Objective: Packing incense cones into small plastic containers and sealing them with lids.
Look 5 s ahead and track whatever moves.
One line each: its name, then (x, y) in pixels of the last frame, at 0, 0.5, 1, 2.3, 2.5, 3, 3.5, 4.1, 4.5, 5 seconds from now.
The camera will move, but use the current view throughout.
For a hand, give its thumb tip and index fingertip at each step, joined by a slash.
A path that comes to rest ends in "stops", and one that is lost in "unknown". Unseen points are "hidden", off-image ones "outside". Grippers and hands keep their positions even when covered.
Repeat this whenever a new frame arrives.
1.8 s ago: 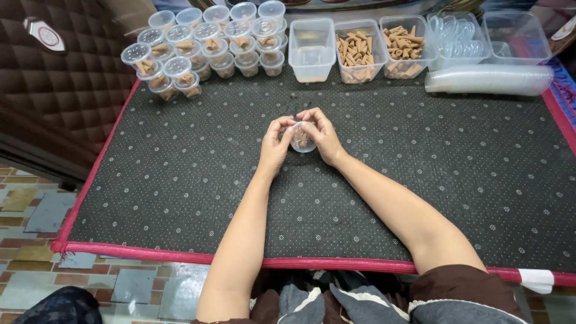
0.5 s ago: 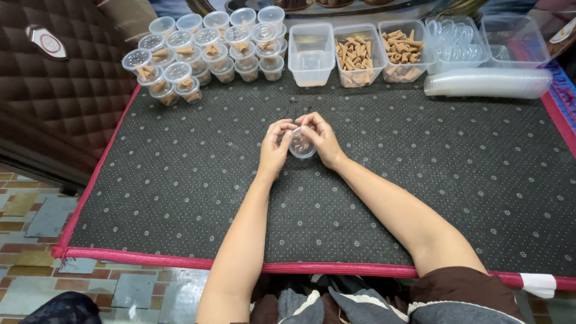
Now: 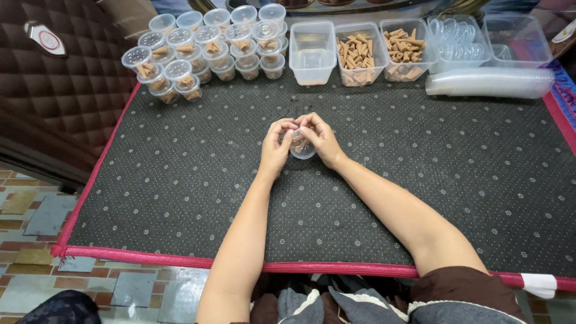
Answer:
lidded plastic cup of incense cones: (302, 144) (303, 145) (304, 144) (294, 124) (293, 133) (292, 130) (287, 117) (209, 73) (173, 55) (171, 55)
left hand: (293, 131)/(295, 128) (294, 131)/(297, 128) (296, 131)/(297, 126) (290, 132)/(278, 115) (280, 127)/(287, 115) (279, 126)/(283, 116) (299, 132)/(276, 123) (235, 104)/(199, 86) (206, 88)/(172, 71) (207, 90)/(172, 71)
right hand: (299, 126)/(301, 126) (299, 126)/(302, 127) (301, 125)/(304, 126) (307, 119)/(301, 107) (305, 122)/(296, 114) (307, 121)/(298, 114) (301, 114)/(299, 104) (229, 75)/(229, 68) (202, 61)/(193, 54) (198, 70)/(189, 56)

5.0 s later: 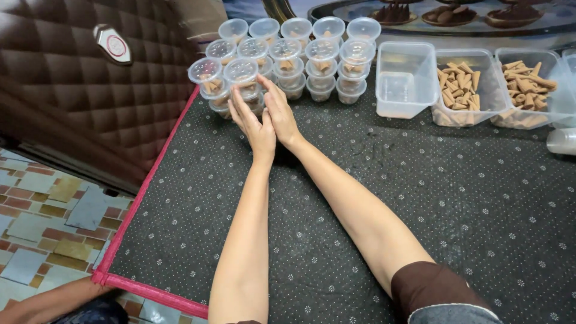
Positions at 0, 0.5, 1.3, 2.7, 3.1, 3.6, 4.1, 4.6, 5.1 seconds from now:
small clear plastic cup: hidden hidden hidden (544, 147) (442, 148) (448, 154) (432, 151) stops
small clear plastic cup: hidden hidden hidden hidden hidden (467, 145) (522, 140) (543, 145) (552, 143)
long stack of nested clear cups: (563, 141) (563, 141) (563, 141) outside outside outside stops
left hand: (268, 111)/(236, 89) (268, 110)/(236, 86) (315, 141)/(324, 129) (530, 163)/(561, 132) (450, 159)/(438, 128) (446, 165)/(446, 127) (440, 163)/(426, 123) (441, 163)/(438, 127) (441, 162)/(436, 126)
right hand: (267, 93)/(258, 75) (266, 94)/(256, 75) (323, 130)/(311, 120) outside outside (464, 147)/(459, 138) (546, 134)/(543, 129) (571, 137)/(567, 137) (539, 147)/(573, 132)

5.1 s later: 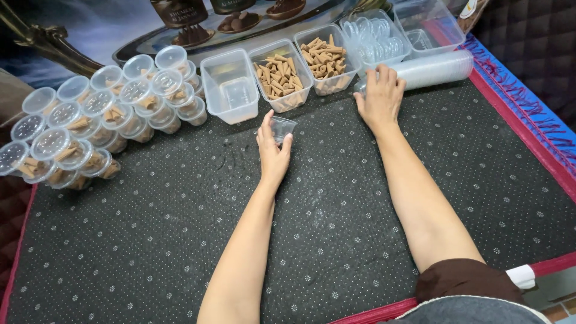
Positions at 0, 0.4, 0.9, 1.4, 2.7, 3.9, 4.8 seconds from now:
small clear plastic cup: (282, 131) (270, 126) stops
left hand: (289, 137)/(270, 111) (282, 131)/(257, 118) (290, 135)/(263, 117) (285, 135)/(258, 115) (281, 136)/(261, 115) (281, 126)/(256, 108) (286, 134)/(257, 111)
right hand: (358, 94)/(367, 75) (346, 78)/(351, 67) (273, 86)/(276, 90) (277, 84)/(280, 85) (267, 84)/(291, 103) (270, 84)/(290, 94) (277, 106)/(269, 104)

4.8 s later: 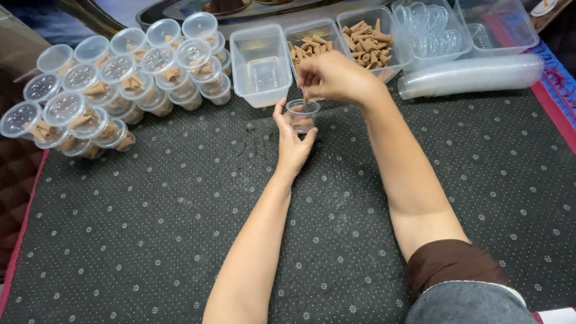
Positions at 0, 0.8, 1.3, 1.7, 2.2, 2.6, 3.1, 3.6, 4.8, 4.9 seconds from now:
left hand: (314, 127)/(286, 99) (313, 127)/(288, 102) (312, 128)/(288, 104) (312, 127)/(287, 103) (313, 127)/(288, 103) (314, 128)/(289, 104) (308, 125)/(281, 101) (309, 129)/(281, 101) (304, 127)/(285, 106) (302, 126)/(284, 109)
right hand: (309, 95)/(300, 92) (322, 65)/(332, 72) (305, 76)/(334, 101) (304, 77)/(326, 104) (306, 77)/(323, 98) (303, 74)/(320, 99) (304, 86)/(307, 89) (298, 118)/(294, 116) (304, 81)/(338, 101) (301, 79)/(335, 103)

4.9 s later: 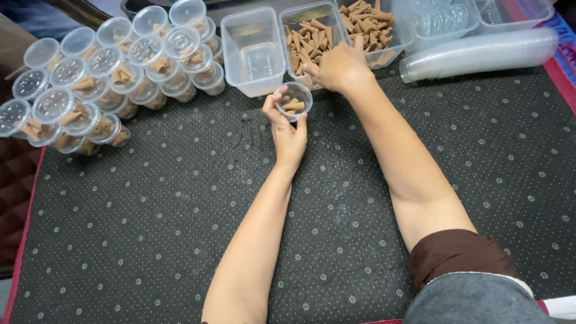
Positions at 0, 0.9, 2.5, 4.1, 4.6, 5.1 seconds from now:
small clear plastic cup: (293, 101) (290, 101) (306, 104) (294, 105) (264, 162) (270, 169)
round clear plastic lid: hidden hidden hidden hidden (268, 149) (267, 171)
left hand: (301, 114)/(281, 97) (300, 112)/(271, 94) (310, 113)/(292, 103) (305, 118)/(275, 98) (278, 172)/(245, 149) (283, 179)/(245, 148)
right hand: (299, 65)/(335, 89) (297, 74)/(297, 72) (370, 28)/(356, 28) outside (271, 146)/(261, 141) (269, 166)/(257, 155)

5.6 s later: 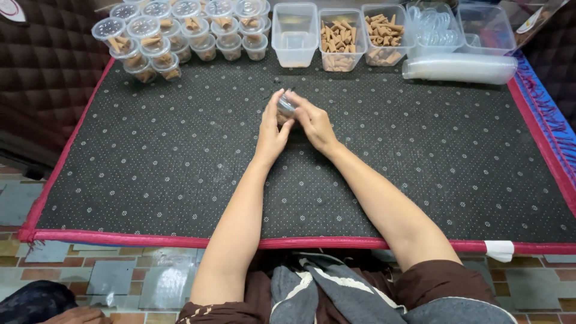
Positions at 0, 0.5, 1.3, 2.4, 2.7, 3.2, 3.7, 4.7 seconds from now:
small clear plastic cup: (286, 110) (281, 109) (279, 116) (285, 112) (284, 123) (288, 122) (293, 120) (296, 118)
round clear plastic lid: (287, 103) (281, 107) (279, 114) (285, 111) (284, 121) (288, 121) (293, 118) (296, 116)
left hand: (293, 122)/(280, 88) (284, 110)/(275, 96) (269, 103)/(263, 92) (276, 107)/(267, 97) (276, 106)/(281, 101) (281, 108)/(282, 101) (284, 108)/(280, 102) (291, 114)/(279, 101)
right hand: (297, 106)/(288, 91) (292, 107)/(293, 93) (288, 107)/(281, 93) (296, 100)/(291, 95) (293, 105)/(287, 102) (296, 105)/(293, 101) (298, 103)/(296, 100) (298, 103)/(300, 102)

